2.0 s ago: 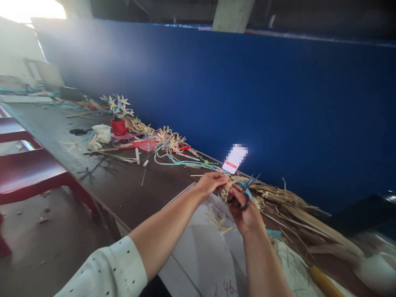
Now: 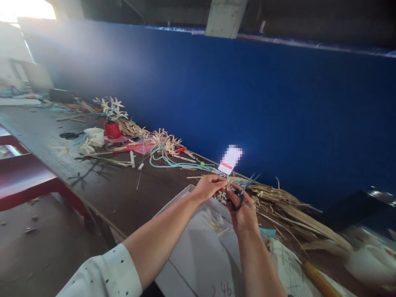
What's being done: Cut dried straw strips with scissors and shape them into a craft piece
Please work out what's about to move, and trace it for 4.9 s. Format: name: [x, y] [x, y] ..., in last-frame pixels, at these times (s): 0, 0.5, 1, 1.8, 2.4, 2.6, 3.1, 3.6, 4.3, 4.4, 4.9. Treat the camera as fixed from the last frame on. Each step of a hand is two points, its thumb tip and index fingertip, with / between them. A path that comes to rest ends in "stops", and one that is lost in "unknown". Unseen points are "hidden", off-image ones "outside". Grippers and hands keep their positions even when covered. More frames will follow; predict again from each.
black-handled scissors: [243, 191] [241, 192] [241, 192] [246, 191] [259, 201] [259, 200] [256, 198] [255, 198] [247, 193] [239, 194] [225, 196]
small dried straw strip: [228, 183] [226, 181] [226, 183] [225, 181] [213, 210] hidden hidden hidden hidden hidden hidden
small dried straw strip: hidden hidden hidden hidden hidden hidden hidden [226, 197] [224, 180] [225, 178] [222, 176]
left hand: [228, 181]/[228, 183] [225, 179]/[225, 180] [225, 180]/[226, 181] [223, 179]/[223, 180] [212, 209]/[217, 208] [207, 207]/[211, 207] [211, 219]/[215, 219] [228, 204]/[228, 201] [226, 182]/[224, 181] [225, 178]/[224, 180] [222, 176]/[221, 178]
right hand: [230, 190]/[234, 183] [228, 191]/[234, 183] [228, 191]/[233, 184] [234, 190]/[237, 184] [249, 191]/[254, 190] [248, 191]/[251, 190] [244, 191]/[249, 188] [243, 190]/[247, 188] [236, 190]/[237, 187] [230, 191]/[227, 188] [216, 197]/[215, 193]

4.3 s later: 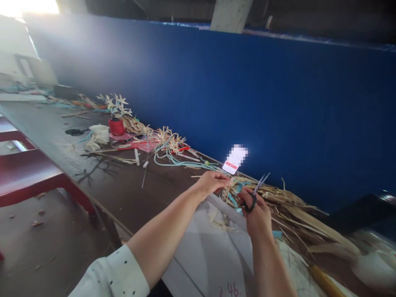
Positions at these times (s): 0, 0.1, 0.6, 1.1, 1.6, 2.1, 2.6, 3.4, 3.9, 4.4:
black-handled scissors: [254, 194] [246, 195] [231, 197] [232, 195] [244, 193] [246, 194] [246, 193] [228, 197] [228, 198] [233, 195]
small dried straw strip: [231, 181] [231, 179] [228, 176] [229, 177] [230, 179] [232, 182] [231, 183] [224, 174] stops
left hand: [233, 182]/[230, 181] [232, 179]/[230, 180] [229, 177]/[227, 178] [230, 177]/[227, 179] [230, 178]/[228, 178] [232, 181]/[229, 180] [231, 182]/[228, 184] [224, 171]/[223, 176] [225, 170]/[222, 175] [226, 172]/[223, 172]
right hand: [243, 190]/[243, 187] [237, 192]/[233, 189] [223, 197]/[221, 193] [223, 198]/[222, 194] [232, 194]/[233, 184] [234, 194]/[235, 185] [234, 192]/[235, 185] [219, 200]/[218, 194] [219, 199]/[218, 195] [225, 195]/[222, 193]

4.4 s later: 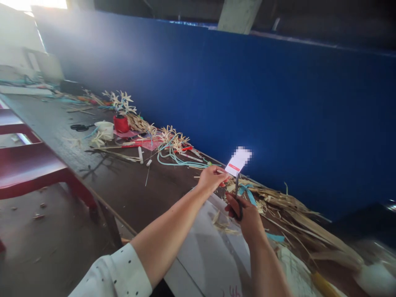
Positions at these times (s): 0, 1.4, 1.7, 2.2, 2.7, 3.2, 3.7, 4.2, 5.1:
black-handled scissors: [236, 197] [234, 198] [234, 198] [235, 197] [257, 196] [259, 199] [272, 204] stops
small dried straw strip: [228, 176] [232, 179] [233, 179] [233, 180] [238, 191] [240, 198] [240, 201] [229, 220] hidden
left hand: [230, 174]/[227, 173] [231, 179]/[230, 181] [231, 180]/[230, 181] [232, 181]/[232, 182] [239, 191]/[236, 192] [242, 199]/[241, 199] [241, 204]/[239, 204] [229, 221]/[231, 221] [224, 224]/[225, 226]
right hand: [229, 197]/[226, 195] [224, 199]/[224, 194] [226, 198]/[224, 193] [226, 197]/[225, 194] [245, 193]/[248, 186] [249, 195]/[249, 190] [260, 194]/[261, 193] [262, 195]/[264, 196] [260, 193]/[262, 194]

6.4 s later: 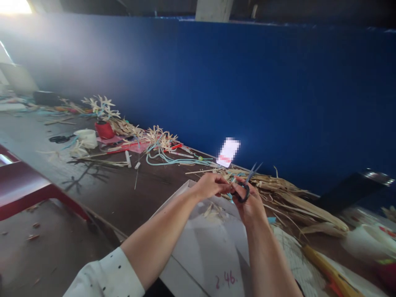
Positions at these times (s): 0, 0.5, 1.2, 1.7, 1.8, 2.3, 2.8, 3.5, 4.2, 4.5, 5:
black-handled scissors: [246, 183] [250, 184] [254, 183] [247, 183] [247, 183] [246, 183] [223, 190] [222, 190] [236, 182] [244, 183] [249, 183]
small dried straw strip: [230, 186] [231, 189] [234, 185] [230, 181] [230, 181] [227, 178] [215, 166] [214, 166] [219, 168] [228, 175] [230, 182]
left hand: [234, 187]/[230, 188] [232, 189]/[230, 189] [234, 186]/[233, 186] [232, 180]/[228, 182] [232, 179]/[228, 181] [229, 173]/[227, 178] [213, 162]/[214, 167] [214, 162]/[214, 167] [218, 163]/[218, 167] [228, 173]/[227, 175] [232, 182]/[229, 183]
right hand: [234, 183]/[236, 176] [239, 182]/[240, 177] [241, 182]/[244, 175] [235, 182]/[238, 175] [235, 182]/[238, 175] [232, 183]/[236, 174] [217, 190]/[213, 187] [213, 192]/[213, 189] [224, 183]/[226, 177] [231, 181]/[236, 174] [237, 181]/[241, 174]

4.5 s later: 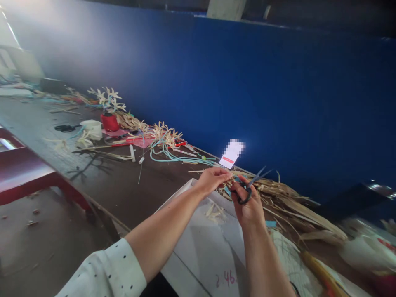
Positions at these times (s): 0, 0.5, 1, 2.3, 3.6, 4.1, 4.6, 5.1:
black-handled scissors: [249, 186] [254, 186] [251, 186] [251, 187] [249, 186] [229, 189] [225, 190] [226, 191]
small dried straw strip: [233, 177] [234, 184] [233, 186] [236, 185] [232, 181] [223, 169] stops
left hand: [234, 174]/[232, 177] [236, 184]/[233, 184] [236, 185]/[233, 189] [239, 184]/[235, 189] [235, 179]/[232, 183] [222, 166]/[219, 173] stops
right hand: [237, 183]/[241, 176] [242, 183]/[246, 177] [239, 185]/[242, 177] [240, 185]/[242, 177] [236, 184]/[240, 176] [222, 191]/[220, 184] [218, 192]/[216, 188] [218, 192]/[216, 187]

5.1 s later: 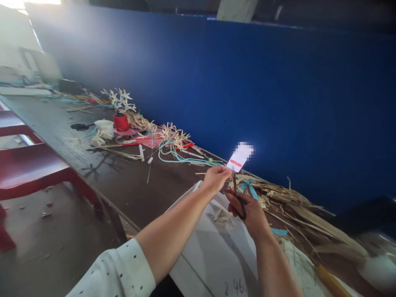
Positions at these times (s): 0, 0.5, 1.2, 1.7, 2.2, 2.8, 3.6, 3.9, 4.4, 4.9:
black-handled scissors: [236, 196] [257, 191] [269, 193] [264, 192] [263, 192] [264, 193] [263, 193] [263, 191] [254, 191] [240, 194]
small dried straw strip: [232, 172] [239, 179] [246, 191] [246, 191] [245, 192] [247, 192] [245, 191] [246, 189] [243, 181] [239, 176]
left hand: [233, 170]/[229, 176] [241, 177]/[237, 182] [246, 190]/[243, 191] [247, 189]/[244, 190] [247, 192]/[244, 193] [250, 189]/[245, 192] [249, 189]/[244, 192] [247, 190]/[244, 190] [243, 180]/[240, 182] [237, 175]/[235, 177]
right hand: [228, 196]/[225, 191] [244, 188]/[247, 180] [255, 188]/[259, 182] [251, 189]/[254, 182] [251, 190]/[253, 182] [251, 189]/[255, 182] [249, 190]/[254, 181] [250, 190]/[254, 182] [244, 189]/[242, 184] [232, 195]/[229, 188]

